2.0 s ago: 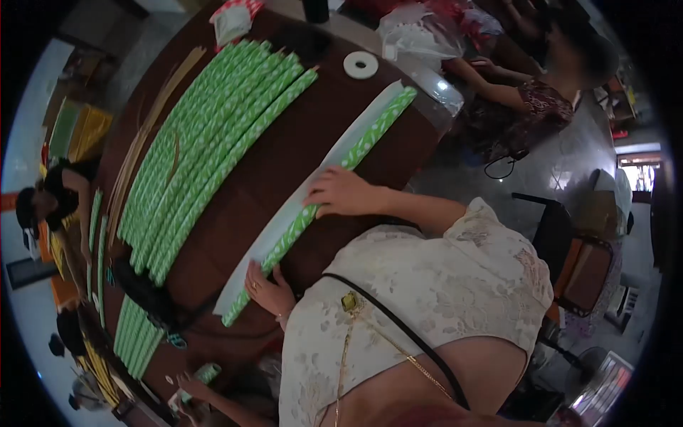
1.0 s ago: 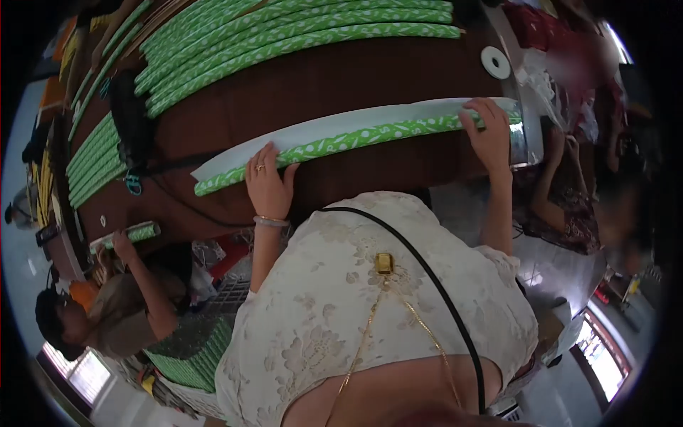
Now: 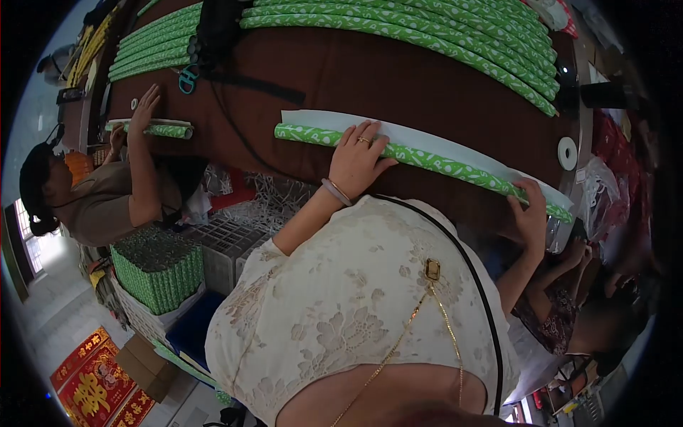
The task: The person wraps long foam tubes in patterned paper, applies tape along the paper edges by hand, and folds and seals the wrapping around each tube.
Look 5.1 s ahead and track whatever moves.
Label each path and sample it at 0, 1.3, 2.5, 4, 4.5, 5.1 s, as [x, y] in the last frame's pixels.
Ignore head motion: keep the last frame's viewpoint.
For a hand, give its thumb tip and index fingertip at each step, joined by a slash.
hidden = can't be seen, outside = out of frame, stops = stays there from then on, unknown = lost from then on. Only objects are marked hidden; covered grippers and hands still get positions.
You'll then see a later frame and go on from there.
green patterned paper-wrapped tube: [429, 156] [437, 159] [430, 157] [428, 101] [430, 119] [446, 126]
black bag: [218, 27] [218, 27] [200, 20] [419, 162] [413, 168] [413, 177]
left hand: [392, 162]/[385, 141] [392, 163]/[394, 135] outside/[169, 1] [432, 227]/[441, 197] [409, 194]/[417, 171] [357, 114]/[363, 99]
right hand: [512, 198]/[518, 185] [492, 196]/[501, 178] [480, 191]/[487, 171] [456, 128]/[462, 109] [466, 147]/[460, 126] [486, 162]/[489, 136]

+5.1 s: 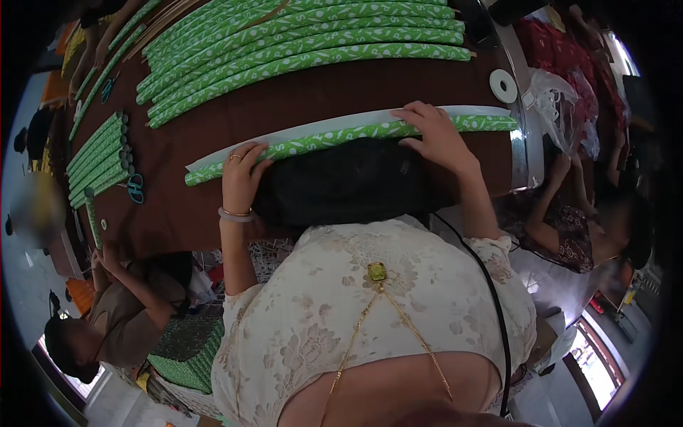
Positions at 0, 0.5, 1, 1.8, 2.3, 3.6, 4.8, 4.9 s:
green patterned paper-wrapped tube: [347, 131] [364, 129] [350, 127] [354, 124] [348, 132] [311, 148] stops
white tape roll: [503, 85] [503, 85] [503, 85] [488, 85] [416, 98] [330, 152] [330, 154] [326, 159]
left hand: [267, 160]/[265, 146] [270, 163]/[267, 146] [266, 164]/[263, 146] [266, 163]/[260, 142] [302, 167]/[298, 141] [295, 195]/[289, 183] [268, 211]/[253, 214] [248, 216]/[230, 219]
right hand: [407, 141]/[397, 115] [452, 138]/[458, 119] [477, 119]/[487, 102] [514, 99]/[505, 84] [460, 104]/[433, 92] [339, 199]/[331, 171] [320, 200]/[328, 169] [318, 197]/[328, 173]

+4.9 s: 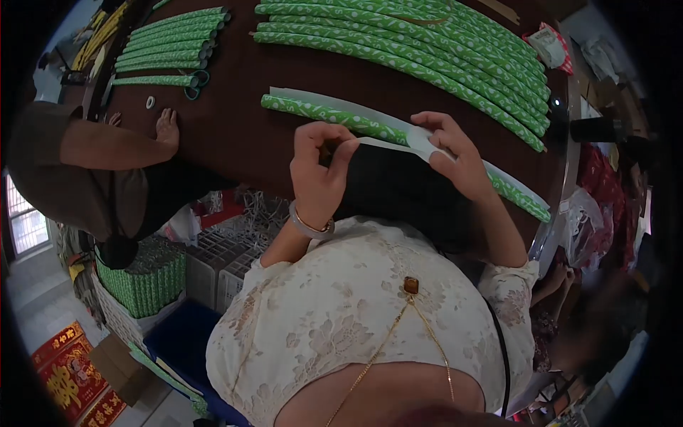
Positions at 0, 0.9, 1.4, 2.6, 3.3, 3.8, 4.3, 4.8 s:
white tape roll: [429, 145] [384, 119] [382, 125] [384, 123] [403, 128] [426, 126] [453, 144] [444, 148]
left hand: [353, 143]/[337, 134] [274, 94]/[263, 94] stops
right hand: [426, 162]/[432, 153] [374, 116]/[375, 126] [375, 125]/[374, 127] [372, 118]/[372, 126] [390, 121]/[394, 130] [420, 120]/[425, 126] [437, 137]/[452, 147] [436, 143]/[454, 149]

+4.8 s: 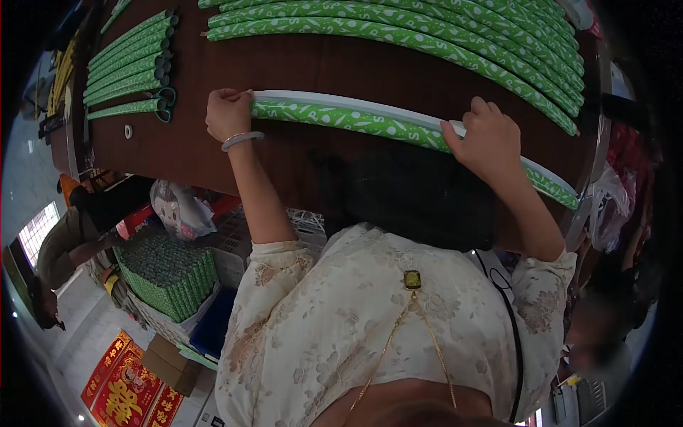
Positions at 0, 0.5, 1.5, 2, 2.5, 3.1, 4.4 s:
white tape roll: [458, 128] [452, 128] [450, 126] [448, 126] [462, 131] [499, 136] [483, 142]
right hand: [449, 126]/[470, 130] [446, 126]/[467, 129] [444, 128]/[466, 133] [447, 129]/[466, 134] [445, 133]/[474, 137] [489, 135]/[491, 141] [473, 138]/[486, 141]

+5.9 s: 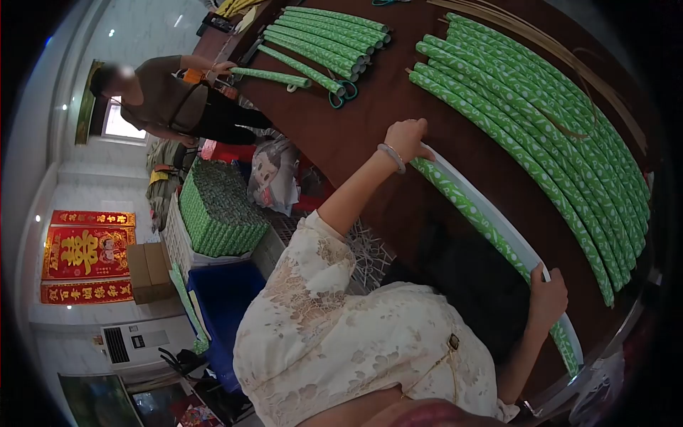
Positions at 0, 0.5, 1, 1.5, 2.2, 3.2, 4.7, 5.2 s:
left hand: [434, 158]/[420, 135] [436, 162]/[422, 136] [440, 162]/[424, 135] [437, 165]/[426, 133] [433, 160]/[424, 135] [460, 180]/[460, 163] [485, 201]/[485, 185] [489, 202]/[510, 193]

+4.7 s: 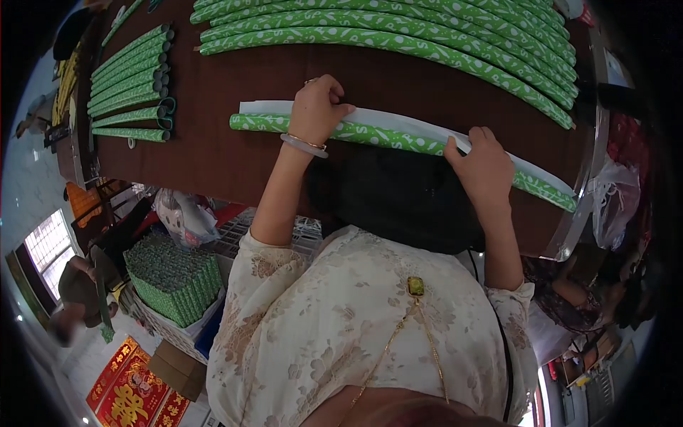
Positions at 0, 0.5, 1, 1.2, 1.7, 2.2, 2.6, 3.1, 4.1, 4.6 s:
left hand: [349, 109]/[337, 94] [352, 107]/[369, 83] [348, 119]/[424, 117] [347, 117]/[424, 120] [348, 119]/[421, 115] unknown

